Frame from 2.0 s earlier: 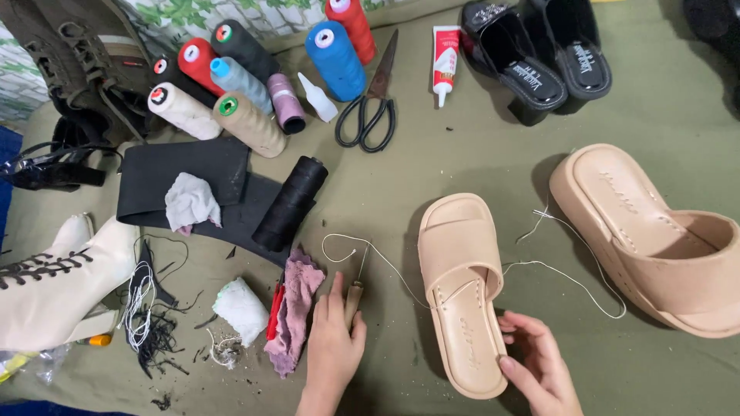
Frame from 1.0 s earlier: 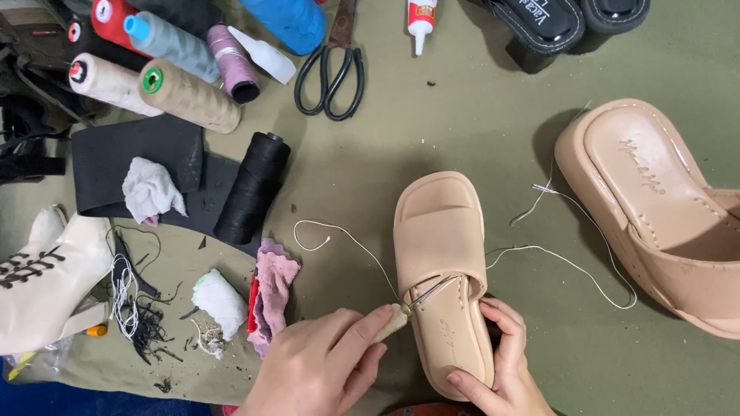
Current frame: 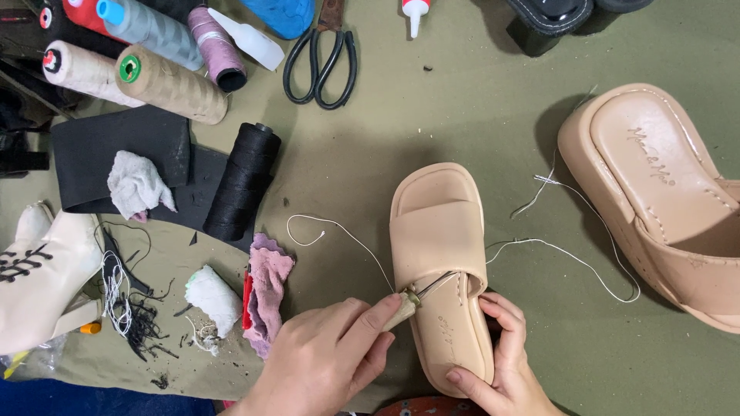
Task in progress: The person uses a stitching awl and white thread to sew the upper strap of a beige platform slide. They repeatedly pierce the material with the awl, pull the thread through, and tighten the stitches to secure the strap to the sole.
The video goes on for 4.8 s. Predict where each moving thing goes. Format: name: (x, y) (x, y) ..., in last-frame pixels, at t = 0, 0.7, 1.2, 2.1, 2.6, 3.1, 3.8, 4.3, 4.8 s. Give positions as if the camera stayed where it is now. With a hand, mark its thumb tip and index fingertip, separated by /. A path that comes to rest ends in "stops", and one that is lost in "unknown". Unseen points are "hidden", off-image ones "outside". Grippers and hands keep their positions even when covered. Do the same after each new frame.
stitching awl with pale handle: (404, 307) (408, 311) (407, 303) (411, 298) (418, 291) (410, 288) (420, 293) (402, 290) (405, 288)
left hand: (382, 328)/(394, 298) (389, 339)/(403, 307) (397, 324)/(398, 290) (378, 316)/(388, 300) (384, 312)/(400, 284) (414, 310)/(378, 294) (424, 305)/(388, 299) (411, 298)/(391, 317) (414, 300)/(378, 300)
right hand: (453, 372)/(484, 304) (454, 371)/(483, 305) (453, 372)/(481, 306) (448, 368)/(472, 312) (437, 366)/(439, 308) (440, 360)/(430, 323) stops

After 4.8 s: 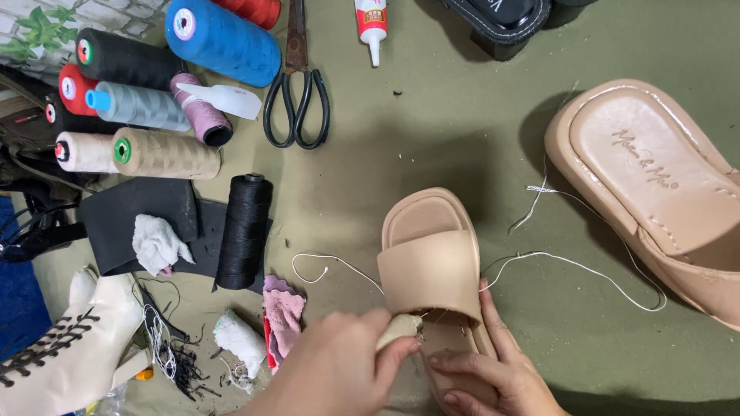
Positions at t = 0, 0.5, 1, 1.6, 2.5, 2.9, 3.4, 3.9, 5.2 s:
beige platform slide: (434, 299) (431, 299) (431, 300) (430, 300) (429, 304) (440, 302) (437, 328) (440, 314) (427, 295)
stitching awl with pale handle: (400, 329) (403, 330) (399, 328) (400, 329) (401, 332) (413, 324) (394, 386) (410, 324) (400, 325)
left hand: (409, 342)/(377, 342) (410, 345)/(374, 342) (412, 338)/(381, 362) (415, 339)/(381, 358) (414, 343)/(377, 350) (417, 349)/(391, 332) (370, 410)/(359, 377) (362, 339)/(370, 342) (408, 337)/(367, 327)
right hand: (448, 395)/(435, 362) (447, 395)/(435, 364) (445, 396)/(435, 367) (449, 402)/(432, 377) (450, 401)/(430, 376) (452, 395)/(435, 365) outside/(431, 378) (442, 411)/(433, 377) (455, 395)/(429, 369)

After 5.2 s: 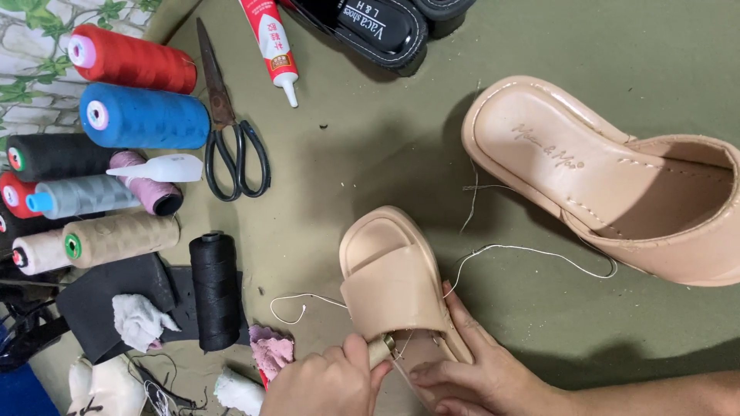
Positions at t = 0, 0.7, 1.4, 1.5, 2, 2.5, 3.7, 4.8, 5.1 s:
beige platform slide: (401, 312) (401, 312) (398, 314) (398, 314) (398, 314) (395, 317) (392, 310) (425, 411) outside
stitching awl with pale handle: (378, 351) (376, 353) (375, 353) (374, 354) (379, 353) (381, 357) (371, 342) outside outside
left hand: (388, 361)/(345, 363) (394, 361)/(361, 376) (389, 364)/(343, 363) (388, 366)/(345, 363) (390, 364)/(347, 360) (394, 367)/(352, 365) (370, 338)/(352, 375) outside outside
right hand: (448, 406)/(415, 388) (423, 385)/(402, 350) (441, 403)/(415, 380) (445, 399)/(416, 382) (441, 403)/(418, 378) (445, 406)/(414, 387) (432, 397)/(409, 381) (442, 339)/(423, 309) (360, 392)/(382, 354)

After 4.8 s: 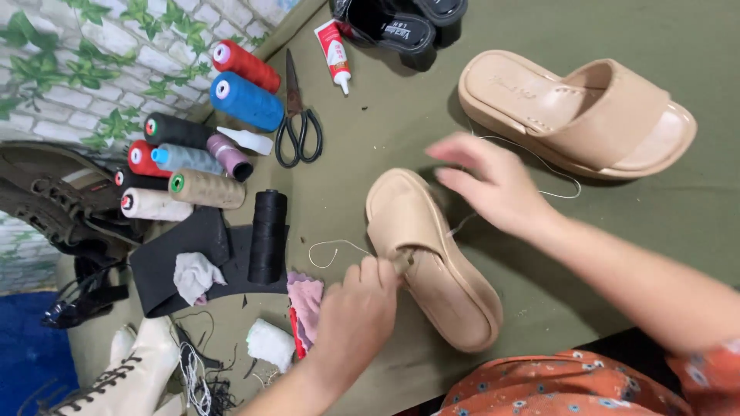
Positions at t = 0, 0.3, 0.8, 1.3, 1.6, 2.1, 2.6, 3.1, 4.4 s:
beige platform slide: (431, 257) (449, 307) (441, 309) (438, 308) (438, 305) (447, 298) (460, 297) (461, 296) (462, 289)
stitching awl with pale handle: (400, 265) (415, 324) (407, 332) (408, 326) (413, 328) (426, 323) (431, 323) (414, 350) (420, 352)
left hand: (397, 272)/(379, 287) (419, 330)/(390, 335) (412, 342)/(387, 352) (408, 329)/(393, 351) (418, 346)/(391, 343) (433, 333)/(403, 337) (442, 325)/(407, 322) (419, 357)/(396, 365) (434, 355)/(397, 360)
right hand: (442, 174)/(430, 157) (382, 256)/(399, 245) (392, 263)/(406, 259) (393, 262)/(395, 258) (393, 260)/(394, 261) (401, 248)/(394, 246) (411, 245)/(411, 245) stops

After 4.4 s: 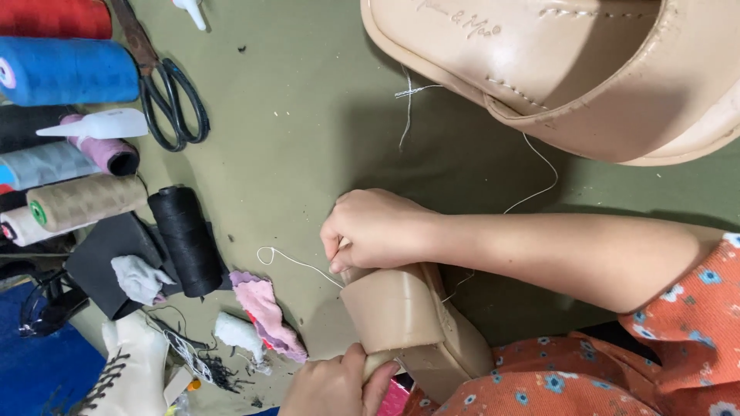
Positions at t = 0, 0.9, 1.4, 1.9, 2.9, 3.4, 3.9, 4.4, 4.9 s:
beige platform slide: (407, 326) (417, 320) (395, 301) (374, 308) (359, 329) (367, 325) stops
stitching awl with pale handle: (378, 362) (399, 356) (359, 345) (340, 355) (343, 360) (354, 350) stops
white stitching thread: (520, 202) (520, 202) (520, 202) (452, 270) (442, 275) (429, 245) (438, 220) (461, 287) (424, 284)
left hand: (392, 366)/(354, 375) (417, 350)/(369, 360) (377, 343)/(349, 351) (354, 346)/(338, 340) (351, 366)/(337, 371) (362, 359)/(341, 370) (363, 357)/(342, 374) stops
right hand: (335, 269)/(341, 265) (341, 272)/(344, 263) (333, 210)/(306, 188) (439, 313)/(467, 317) (409, 269)/(407, 277) (424, 263)/(428, 248) (445, 189)/(435, 160) (516, 225)/(519, 231) (623, 344)/(530, 169)

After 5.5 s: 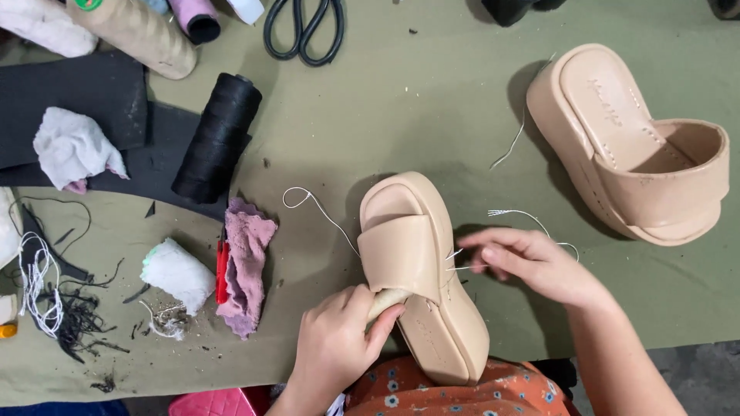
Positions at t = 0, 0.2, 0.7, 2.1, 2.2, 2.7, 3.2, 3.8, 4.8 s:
white stitching thread: (476, 267) (485, 262) (503, 259) (521, 252) (517, 250) (522, 256) (524, 256) (538, 260) (467, 260)
right hand: (485, 254)/(461, 246) (501, 267)/(490, 263) (537, 256)/(533, 258) (577, 245)/(574, 241) (570, 245)/(566, 241) (583, 250)/(578, 247) (588, 253)/(585, 249) (636, 250)/(624, 267) (473, 233)/(464, 222)

